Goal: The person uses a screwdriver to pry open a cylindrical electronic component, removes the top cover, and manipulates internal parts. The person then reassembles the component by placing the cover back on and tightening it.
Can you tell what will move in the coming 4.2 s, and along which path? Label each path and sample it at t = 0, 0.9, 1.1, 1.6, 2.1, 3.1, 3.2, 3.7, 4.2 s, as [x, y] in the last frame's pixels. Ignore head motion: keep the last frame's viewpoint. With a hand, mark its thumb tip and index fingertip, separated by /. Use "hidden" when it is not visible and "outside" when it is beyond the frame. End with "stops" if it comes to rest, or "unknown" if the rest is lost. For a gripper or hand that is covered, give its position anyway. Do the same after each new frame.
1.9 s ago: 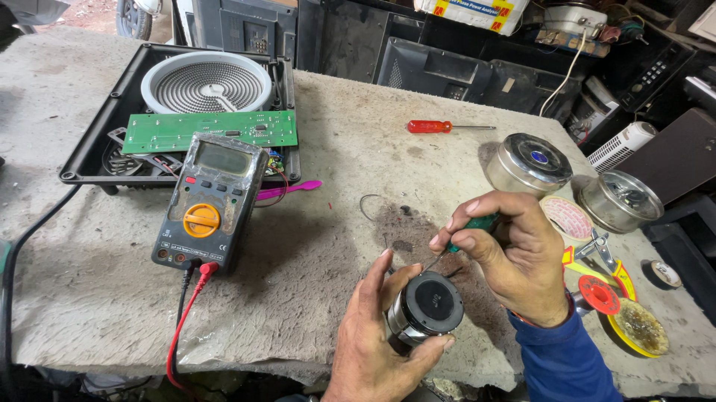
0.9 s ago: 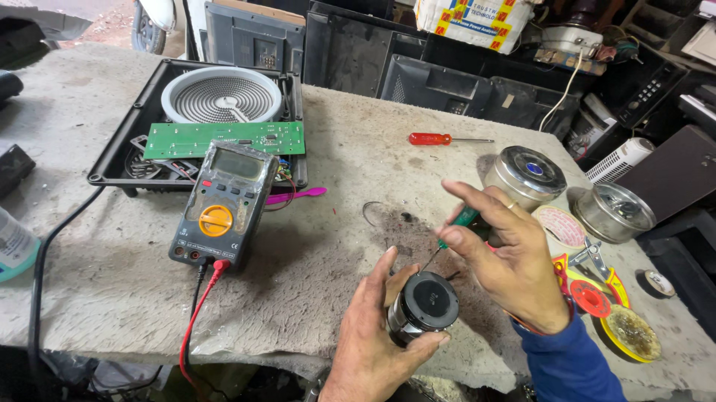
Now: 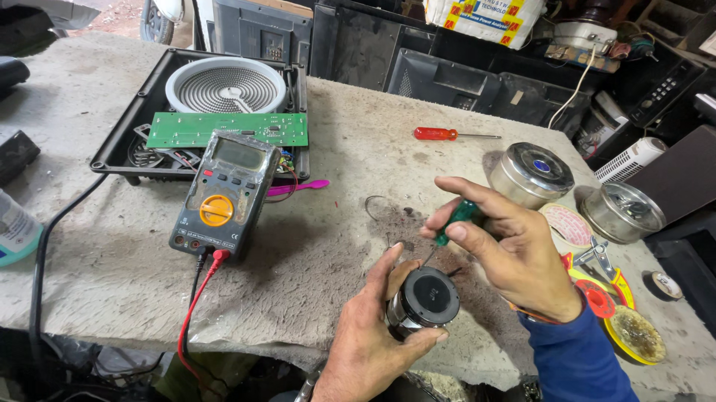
black and silver cylindrical device: [424, 304] [424, 301] [425, 301] [425, 301] [425, 304] [425, 305] [425, 304] [416, 289] [422, 292]
green-handled screwdriver: [446, 234] [449, 229] [441, 234] [451, 232] [441, 240] [448, 234] [450, 234] [471, 251] [472, 247]
left hand: [443, 340]/[396, 244] [443, 336]/[396, 243] [443, 336]/[396, 243] [445, 335]/[396, 243] [445, 339]/[399, 245] [446, 337]/[400, 248] [447, 339]/[400, 247] [438, 318]/[399, 253] [437, 314]/[401, 255]
right hand: [444, 232]/[439, 187] [434, 235]/[438, 186] [437, 236]/[434, 194] [442, 229]/[443, 194] [438, 235]/[441, 219] [431, 234]/[455, 223] [437, 235]/[454, 220] [475, 277]/[472, 246] [455, 286]/[444, 261]

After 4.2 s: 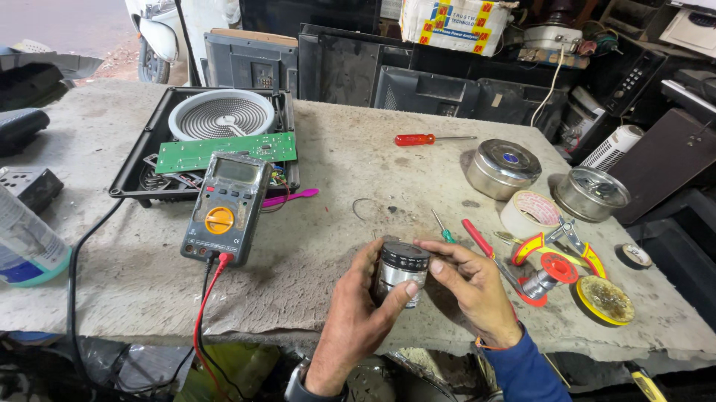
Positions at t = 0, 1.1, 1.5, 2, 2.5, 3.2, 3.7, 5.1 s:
black and silver cylindrical device: [402, 271] [414, 288] [412, 281] [409, 282] [414, 282] [423, 284] [409, 232] [424, 281]
left hand: [413, 287]/[383, 242] [422, 324]/[406, 258] [427, 317]/[386, 244] [427, 310]/[387, 244] [433, 311]/[392, 240] [414, 314]/[406, 251] [429, 257]/[381, 201] [451, 311]/[403, 247]
right hand: [433, 266]/[423, 246] [427, 285]/[434, 283] [449, 257]/[436, 253] [473, 256]/[452, 261] [458, 267]/[446, 269] [433, 318]/[442, 274] [511, 349]/[514, 329] [477, 316]/[485, 296]

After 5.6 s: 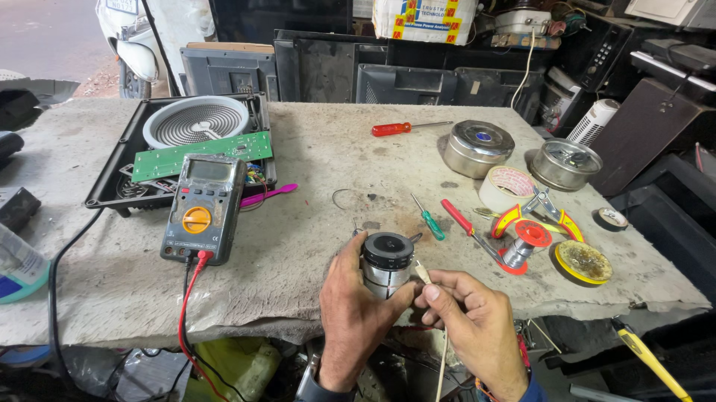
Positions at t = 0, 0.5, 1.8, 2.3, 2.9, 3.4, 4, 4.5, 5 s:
left hand: [416, 285]/[367, 233] [409, 289]/[368, 234] [413, 293]/[367, 237] [412, 297]/[352, 229] [409, 297]/[350, 231] [408, 299]/[354, 232] [411, 301]/[382, 252] [398, 296]/[387, 251] [407, 294]/[367, 223]
right hand: [431, 289]/[425, 274] [426, 288]/[434, 282] [501, 307]/[482, 290] [537, 322]/[514, 317] [519, 297]/[493, 301] [492, 246]/[475, 256] [454, 262]/[455, 259] [449, 266]/[454, 259] [462, 271]/[454, 273]

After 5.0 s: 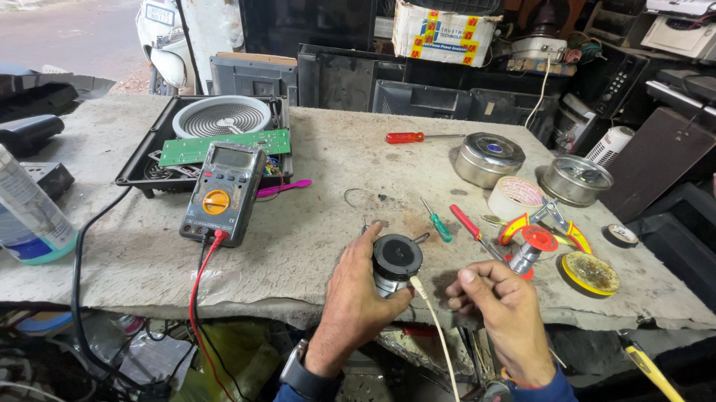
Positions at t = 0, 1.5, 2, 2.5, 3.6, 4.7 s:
black and silver cylindrical device: [395, 264] [337, 226] [323, 215] [347, 247] [346, 245] [343, 242]
black wrist strap: [421, 238] [421, 238] [421, 238] [421, 238] [413, 218] [399, 254]
left hand: [409, 290]/[375, 218] [360, 250]/[319, 192] [345, 239]/[322, 185] [371, 277]/[327, 199] [355, 277]/[326, 202] [345, 259]/[342, 215]

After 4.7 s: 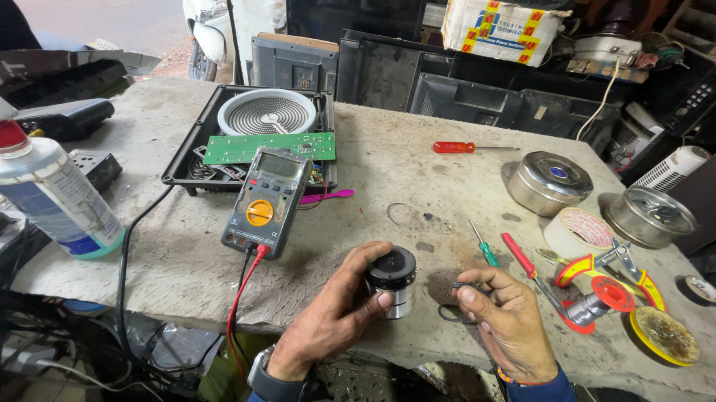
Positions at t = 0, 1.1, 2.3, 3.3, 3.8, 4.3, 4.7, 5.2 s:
green-handled screwdriver: [484, 247] [484, 247] [484, 247] [495, 237] [441, 267] [434, 258] [421, 256] [417, 249]
black wrist strap: [455, 304] [503, 240] [435, 270] stops
left hand: [393, 300]/[391, 248] [394, 304]/[373, 226] [395, 299]/[365, 228] [401, 307]/[381, 239] [399, 310]/[385, 243] [400, 305]/[382, 239] stops
right hand: [468, 293]/[463, 281] [488, 244]/[495, 233] [503, 243]/[511, 240] [516, 238]/[517, 223] [453, 260]/[452, 242] [425, 261]/[445, 231] [418, 250]/[430, 217] [435, 242]/[425, 220]

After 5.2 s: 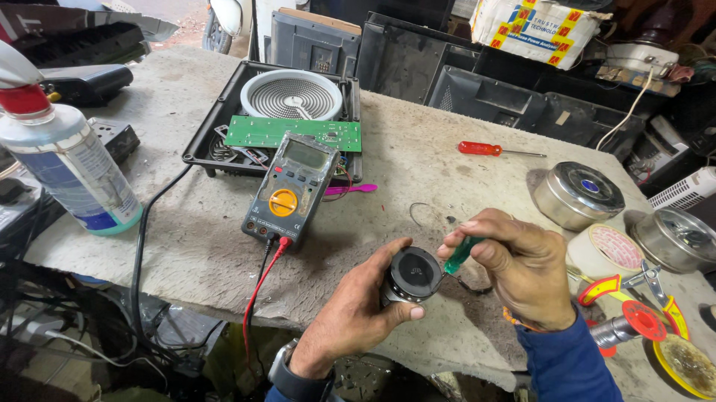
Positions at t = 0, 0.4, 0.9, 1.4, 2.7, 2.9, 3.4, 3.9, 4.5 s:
green-handled screwdriver: [454, 262] [454, 263] [457, 263] [454, 258] [458, 251] [448, 250] [454, 257] [472, 238] [465, 231]
right hand: [475, 257]/[466, 232] [487, 258]/[475, 232] [477, 251]/[468, 230] [488, 245]/[476, 226] [436, 272]/[442, 225] [437, 273]/[477, 199] [473, 250]/[466, 213] [487, 239]/[481, 195] [467, 238]/[471, 201]

